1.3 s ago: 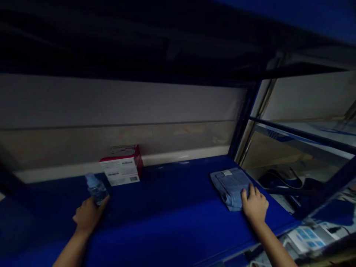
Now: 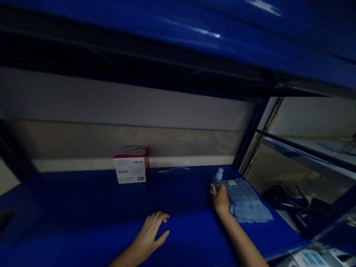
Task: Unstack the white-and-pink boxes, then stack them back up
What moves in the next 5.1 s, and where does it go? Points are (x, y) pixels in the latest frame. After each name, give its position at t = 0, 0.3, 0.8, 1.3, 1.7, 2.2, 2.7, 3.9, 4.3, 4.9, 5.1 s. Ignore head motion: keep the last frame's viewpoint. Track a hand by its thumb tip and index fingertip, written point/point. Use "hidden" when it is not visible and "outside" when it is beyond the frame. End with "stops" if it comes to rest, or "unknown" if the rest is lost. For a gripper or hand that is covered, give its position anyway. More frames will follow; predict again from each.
left hand: (167, 230)/(172, 220) (165, 230)/(170, 221) (166, 231)/(170, 222) (148, 214)/(151, 221) (140, 218)/(141, 226) (141, 221)/(141, 230) stops
right hand: (214, 183)/(216, 183) (229, 199)/(228, 194) (259, 201)/(267, 207) (209, 211)/(211, 214) (188, 202)/(187, 206) (187, 203)/(187, 208) (189, 203)/(187, 207) (188, 203)/(187, 208) (187, 202)/(187, 207) (236, 219)/(241, 223) (249, 220)/(258, 215)

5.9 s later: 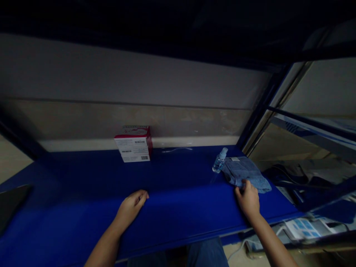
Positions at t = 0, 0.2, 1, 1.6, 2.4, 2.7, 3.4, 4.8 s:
white-and-pink box: (133, 137) (133, 137) (133, 137) (133, 137) (133, 137) (133, 137) (133, 137) (143, 147)
left hand: (147, 195)/(149, 199) (148, 195)/(149, 201) (148, 196)/(149, 202) (148, 196)/(149, 202) (147, 196)/(149, 203) (147, 196)/(148, 203) (148, 196)/(150, 202) (134, 169)/(131, 150)
right hand: (237, 187)/(241, 182) (241, 192)/(245, 190) (202, 187)/(204, 194) (202, 187)/(204, 194) (202, 187)/(205, 195) (202, 188)/(205, 195) (202, 188)/(206, 195) (155, 148)/(154, 147)

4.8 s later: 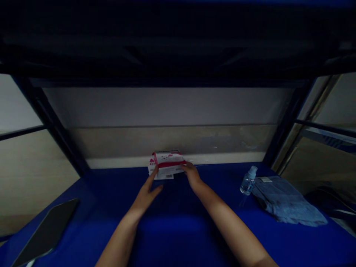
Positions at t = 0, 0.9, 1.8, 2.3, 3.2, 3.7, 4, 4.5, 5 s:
white-and-pink box: (169, 162) (209, 202) (223, 207) (231, 211) (228, 203) (226, 203) (226, 203) (227, 206) (229, 206)
white-and-pink box: (154, 167) (160, 160) (173, 178) (207, 189) (207, 189) (204, 184) (195, 184) (209, 195) (211, 195)
white-and-pink box: (164, 177) (164, 177) (164, 177) (164, 168) (175, 195) (172, 194) (172, 194) (172, 194) (169, 195)
left hand: (162, 184)/(158, 165) (159, 167)/(157, 156) (166, 179)/(163, 172) (160, 170)/(157, 161) (198, 223)/(205, 217) (204, 196)/(204, 180) (197, 190)/(194, 182) (206, 213)/(205, 195) (167, 210)/(165, 191)
right hand: (179, 163)/(177, 162) (225, 202)/(224, 191) unknown

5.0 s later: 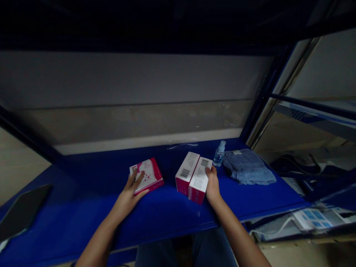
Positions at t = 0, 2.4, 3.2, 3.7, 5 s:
white-and-pink box: (200, 179) (184, 196) (180, 191) (181, 191) (172, 168)
white-and-pink box: (187, 172) (179, 173) (179, 170) (180, 170) (174, 189)
white-and-pink box: (146, 176) (179, 160) (179, 158) (179, 159) (175, 197)
left hand: (147, 189)/(145, 173) (160, 174)/(171, 171) (153, 176)/(161, 167) (175, 204)/(166, 169) (154, 162)/(166, 169)
right hand: (208, 168)/(206, 165) (202, 166)/(190, 164) (204, 169)/(194, 164) (195, 203)/(192, 162) (188, 150)/(179, 172)

